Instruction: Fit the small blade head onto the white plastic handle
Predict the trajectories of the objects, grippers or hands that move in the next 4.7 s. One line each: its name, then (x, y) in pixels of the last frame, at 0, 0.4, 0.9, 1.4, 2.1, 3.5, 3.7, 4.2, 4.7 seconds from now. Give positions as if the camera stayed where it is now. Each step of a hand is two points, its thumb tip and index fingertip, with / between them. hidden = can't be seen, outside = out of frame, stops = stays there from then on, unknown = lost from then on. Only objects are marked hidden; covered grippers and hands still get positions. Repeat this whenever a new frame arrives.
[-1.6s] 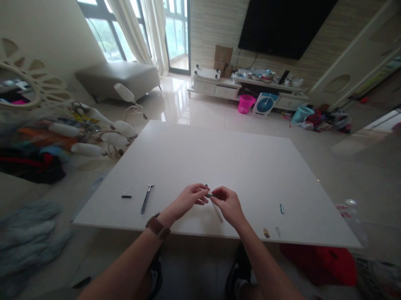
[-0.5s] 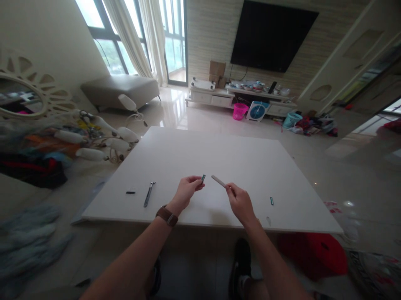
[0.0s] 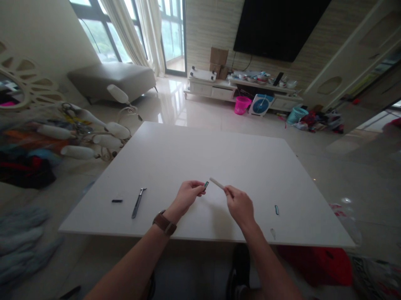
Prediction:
small black and green razor blade head: (206, 185) (205, 185) (210, 192) (211, 186) (211, 187) (209, 187) (207, 188) (208, 190) (203, 190)
white plastic handle: (219, 184) (216, 186) (221, 192) (228, 183) (228, 185) (218, 192) (215, 198) (218, 199) (213, 204)
left hand: (207, 187)/(207, 188) (207, 186)/(207, 186) (210, 194)/(212, 194) (210, 189)/(213, 189) (210, 190)/(213, 191) (210, 186)/(209, 188) (210, 185)/(208, 188) (209, 186)/(208, 188) (207, 188)/(205, 189)
right hand: (228, 188)/(225, 192) (226, 189)/(223, 192) (231, 196)/(228, 198) (233, 189)/(230, 191) (234, 192)/(231, 193) (226, 198)/(222, 201) (225, 201)/(222, 206) (226, 201)/(223, 205) (223, 203)/(224, 210)

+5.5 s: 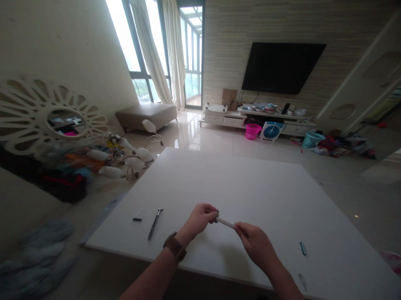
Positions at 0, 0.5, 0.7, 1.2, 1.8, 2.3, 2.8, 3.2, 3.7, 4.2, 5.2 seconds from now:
white plastic handle: (227, 223) (230, 216) (231, 223) (229, 220) (237, 213) (234, 215) (234, 214) (232, 219) (234, 216) (235, 216) (233, 219)
left hand: (218, 212)/(217, 213) (219, 213)/(219, 213) (221, 213)/(220, 214) (223, 213)/(221, 213) (224, 217)/(223, 215) (222, 217)/(223, 214) (223, 218)/(223, 215) (223, 218)/(223, 215) (224, 218)/(223, 217) stops
right hand: (236, 227)/(237, 236) (238, 224)/(236, 230) (239, 226)/(238, 234) (239, 224)/(237, 230) (245, 220)/(243, 226) (243, 222)/(242, 227) (243, 221)/(242, 226) (242, 224)/(240, 229) stops

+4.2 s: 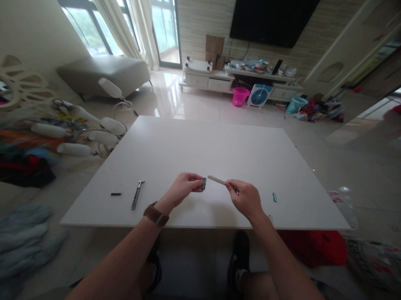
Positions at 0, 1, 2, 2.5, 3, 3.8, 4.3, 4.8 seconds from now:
small black and green razor blade head: (204, 183) (204, 185) (203, 184) (203, 183) (202, 183) (203, 183) (207, 185) (212, 185)
white plastic handle: (218, 180) (216, 184) (214, 185) (215, 184) (213, 190) (211, 191) (219, 183) (218, 183)
left hand: (206, 183)/(206, 184) (206, 184)/(206, 184) (204, 183)/(205, 183) (204, 183)/(205, 183) (203, 182)/(205, 183) (203, 182)/(205, 182) (209, 184)/(209, 183) (213, 187)/(212, 186)
right hand: (226, 187)/(224, 190) (227, 186)/(225, 190) (223, 190)/(222, 196) (224, 188)/(222, 195) (223, 189)/(223, 197) (221, 190)/(222, 198) (221, 189)/(219, 186) (216, 189)/(214, 190)

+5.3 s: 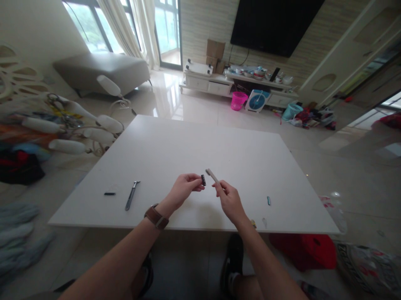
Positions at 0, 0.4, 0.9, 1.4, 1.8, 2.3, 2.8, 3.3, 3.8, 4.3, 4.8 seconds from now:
small black and green razor blade head: (203, 179) (201, 180) (200, 183) (201, 185) stops
white plastic handle: (214, 178) (214, 179) (216, 181) (215, 182) (211, 189) (211, 191) (211, 189) (213, 187) (214, 185) (217, 183) (218, 181)
left hand: (206, 180)/(205, 182) (202, 181)/(202, 184) (201, 183)/(202, 186) (201, 185)/(202, 188) stops
right hand: (214, 184)/(212, 190) (219, 187)/(218, 191) (220, 188)/(221, 194) (220, 189)/(222, 196) (220, 189)/(223, 197) (220, 191)/(223, 197) (219, 190)/(222, 197) (220, 190)/(221, 196) (221, 189)/(222, 196) stops

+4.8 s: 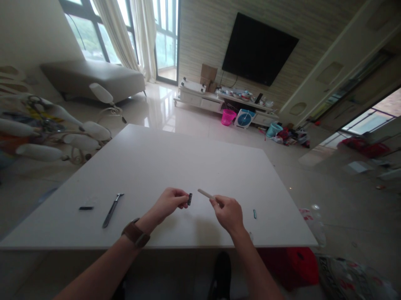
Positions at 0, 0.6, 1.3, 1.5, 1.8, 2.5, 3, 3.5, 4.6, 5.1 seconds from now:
white plastic handle: (206, 194) (199, 201) (202, 197) (200, 200) (198, 200) (204, 194) (201, 199) (199, 203) (202, 199) (205, 195)
right hand: (210, 201)/(211, 209) (205, 204)/(207, 212) (209, 202)/(211, 210) (208, 202)/(210, 210) (208, 202)/(209, 210) (210, 201)/(211, 208) (209, 203)/(209, 210) (205, 207)/(209, 217) (207, 205)/(212, 216) (210, 202)/(213, 211)

